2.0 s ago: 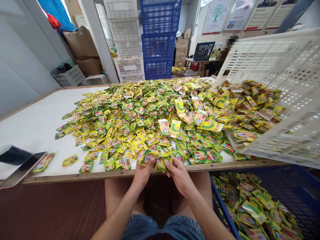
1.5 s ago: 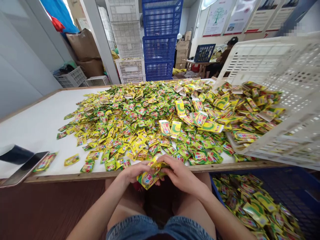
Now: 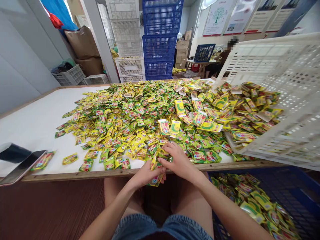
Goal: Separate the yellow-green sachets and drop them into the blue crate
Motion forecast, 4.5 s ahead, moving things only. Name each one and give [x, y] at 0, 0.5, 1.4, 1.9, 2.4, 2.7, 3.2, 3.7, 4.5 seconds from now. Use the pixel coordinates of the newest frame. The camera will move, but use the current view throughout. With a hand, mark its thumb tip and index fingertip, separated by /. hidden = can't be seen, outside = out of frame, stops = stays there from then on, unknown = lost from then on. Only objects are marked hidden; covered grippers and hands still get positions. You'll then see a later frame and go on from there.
small yellow-green carton: [157, 173] [157, 171] [155, 158] stops
bunch of yellow-green sachets: [161, 157] [159, 158] [157, 149] [155, 148] [155, 148] hidden hidden hidden hidden
left hand: [166, 168]/[165, 171] [167, 168]/[166, 172] [163, 155]/[161, 154] [160, 153]/[159, 148] [161, 154]/[158, 147] [161, 153]/[159, 147] [160, 153]/[158, 147] [155, 151]/[147, 144] [154, 152]/[156, 150]
right hand: [160, 159]/[162, 154] [160, 159]/[160, 158] [160, 150]/[161, 146] [159, 149]/[159, 146] [159, 147]/[161, 147] [158, 150]/[158, 147] [156, 151]/[157, 153] [161, 151]/[160, 148] [160, 152]/[156, 150]

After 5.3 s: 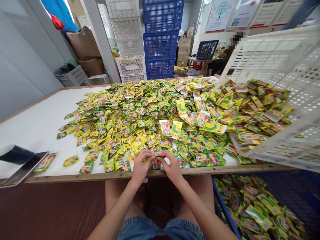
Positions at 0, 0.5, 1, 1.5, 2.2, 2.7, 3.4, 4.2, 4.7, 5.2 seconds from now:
small yellow-green carton: [155, 162] [226, 170] hidden hidden hidden hidden hidden hidden hidden hidden
small yellow-green carton: [165, 128] [165, 128] [165, 128] [136, 156] [141, 156] [159, 161] [153, 167] [155, 175] [158, 173] [159, 162]
bunch of yellow-green sachets: hidden hidden hidden hidden [166, 142] [181, 153] [171, 153] [162, 154] [165, 154] [162, 149]
left hand: [154, 157]/[155, 156] [151, 158]/[149, 151] [146, 156]/[145, 152] [141, 153]/[139, 147] [147, 154]/[146, 149] [165, 161]/[165, 155] [160, 164]/[161, 156] [166, 169]/[164, 167] [170, 173]/[168, 171] [169, 161]/[168, 156]
right hand: [160, 158]/[157, 156] [232, 166]/[227, 160] [169, 137]/[176, 131] [148, 165]/[147, 155] [164, 145]/[165, 142] [179, 155]/[187, 159] [171, 154]/[172, 157] [166, 158]/[164, 152] [164, 160]/[163, 154] [163, 153]/[164, 153]

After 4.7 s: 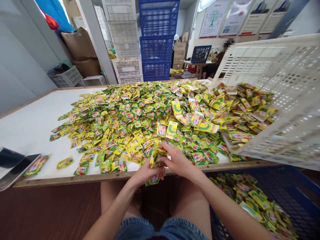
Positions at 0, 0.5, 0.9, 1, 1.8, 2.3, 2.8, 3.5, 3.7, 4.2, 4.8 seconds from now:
small yellow-green carton: [154, 171] [155, 161] [156, 156] [155, 156] [154, 158] [153, 159] [153, 160] hidden hidden hidden hidden
small yellow-green carton: [161, 129] [161, 129] [161, 129] [161, 129] [161, 129] [161, 129] [161, 129] [161, 129] [158, 129] [131, 152] [131, 154]
left hand: [166, 170]/[163, 169] [165, 159]/[164, 154] [161, 157]/[160, 150] [160, 157]/[159, 150] [152, 155]/[150, 150] [152, 154]/[152, 151] [151, 158]/[153, 154] [144, 155]/[144, 152] [141, 154]/[142, 151] [135, 152]/[134, 146] [138, 152]/[138, 149]
right hand: [160, 158]/[159, 153] [159, 151]/[160, 151] [157, 154]/[156, 153] [156, 155]/[156, 155] [159, 151]/[157, 147] [156, 153]/[155, 152] [158, 156]/[155, 154] [159, 136]/[165, 130] [159, 137]/[162, 130] [143, 161]/[142, 153] [151, 146]/[150, 143]

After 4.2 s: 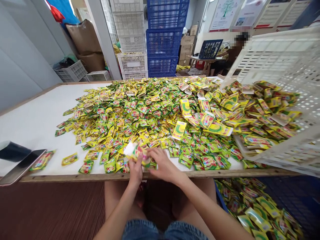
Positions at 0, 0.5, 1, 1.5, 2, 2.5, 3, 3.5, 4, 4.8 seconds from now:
small yellow-green carton: [138, 154] [139, 156] [139, 157] [147, 160] [155, 164] [157, 167] [164, 164] [167, 164] [169, 162] [171, 163]
bunch of yellow-green sachets: hidden [156, 151] [161, 152] [161, 157] [169, 154] [172, 155] [166, 151] [166, 149] [169, 152] hidden
right hand: [150, 164]/[149, 156] [158, 147]/[157, 144] [162, 149]/[166, 151] [160, 159]/[163, 154] [168, 154]/[171, 150] [171, 156]/[170, 150] [170, 155]/[165, 154] [167, 150]/[167, 143] [169, 148]/[172, 147] [170, 150]/[172, 145]

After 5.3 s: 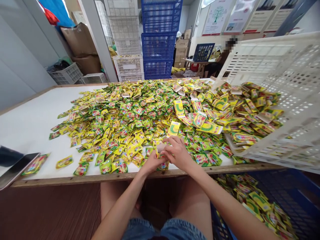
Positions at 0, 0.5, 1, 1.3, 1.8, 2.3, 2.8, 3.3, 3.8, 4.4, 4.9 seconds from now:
small yellow-green carton: [174, 129] [174, 129] [174, 129] [174, 129] [174, 129] [174, 129] [173, 130] [145, 155] [135, 152] [134, 153] [136, 151]
bunch of yellow-green sachets: hidden hidden hidden hidden hidden hidden hidden hidden [162, 136] [160, 142] [160, 146]
left hand: [169, 157]/[168, 153] [159, 156]/[155, 150] [158, 157]/[159, 153] [158, 157]/[159, 153] [157, 157]/[159, 155] [152, 157]/[154, 154] [150, 158]/[150, 154] [151, 158]/[149, 155] [141, 153]/[138, 152] stops
right hand: [162, 153]/[164, 153] [165, 156]/[163, 152] [164, 155]/[161, 154] [163, 155]/[161, 154] [163, 157]/[162, 156] [224, 162]/[223, 162] [171, 135]/[171, 127] [155, 142]/[153, 141] [161, 139]/[163, 137] [160, 142]/[159, 139] [161, 145]/[159, 142]

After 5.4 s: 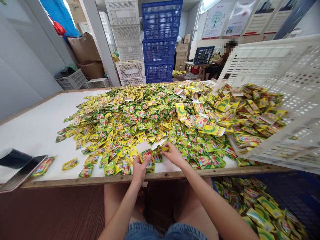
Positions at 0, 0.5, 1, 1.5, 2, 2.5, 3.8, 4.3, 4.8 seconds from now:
small yellow-green carton: [146, 154] [151, 156] [158, 159] [157, 160] [158, 160] [158, 158] [160, 159] stops
left hand: [150, 156]/[148, 153] [156, 158]/[155, 156] [163, 160]/[161, 159] [164, 160]/[161, 157] [164, 159]/[161, 157] [164, 160]/[162, 157] [160, 159]/[158, 155] [157, 154]/[157, 150] [159, 155]/[159, 153]
right hand: [161, 152]/[164, 148] [163, 150]/[165, 144] [167, 150]/[159, 147] [164, 154]/[155, 148] [162, 153]/[158, 148] [158, 152]/[161, 152] [166, 157]/[165, 153] [165, 155]/[162, 152] [163, 154]/[162, 154]

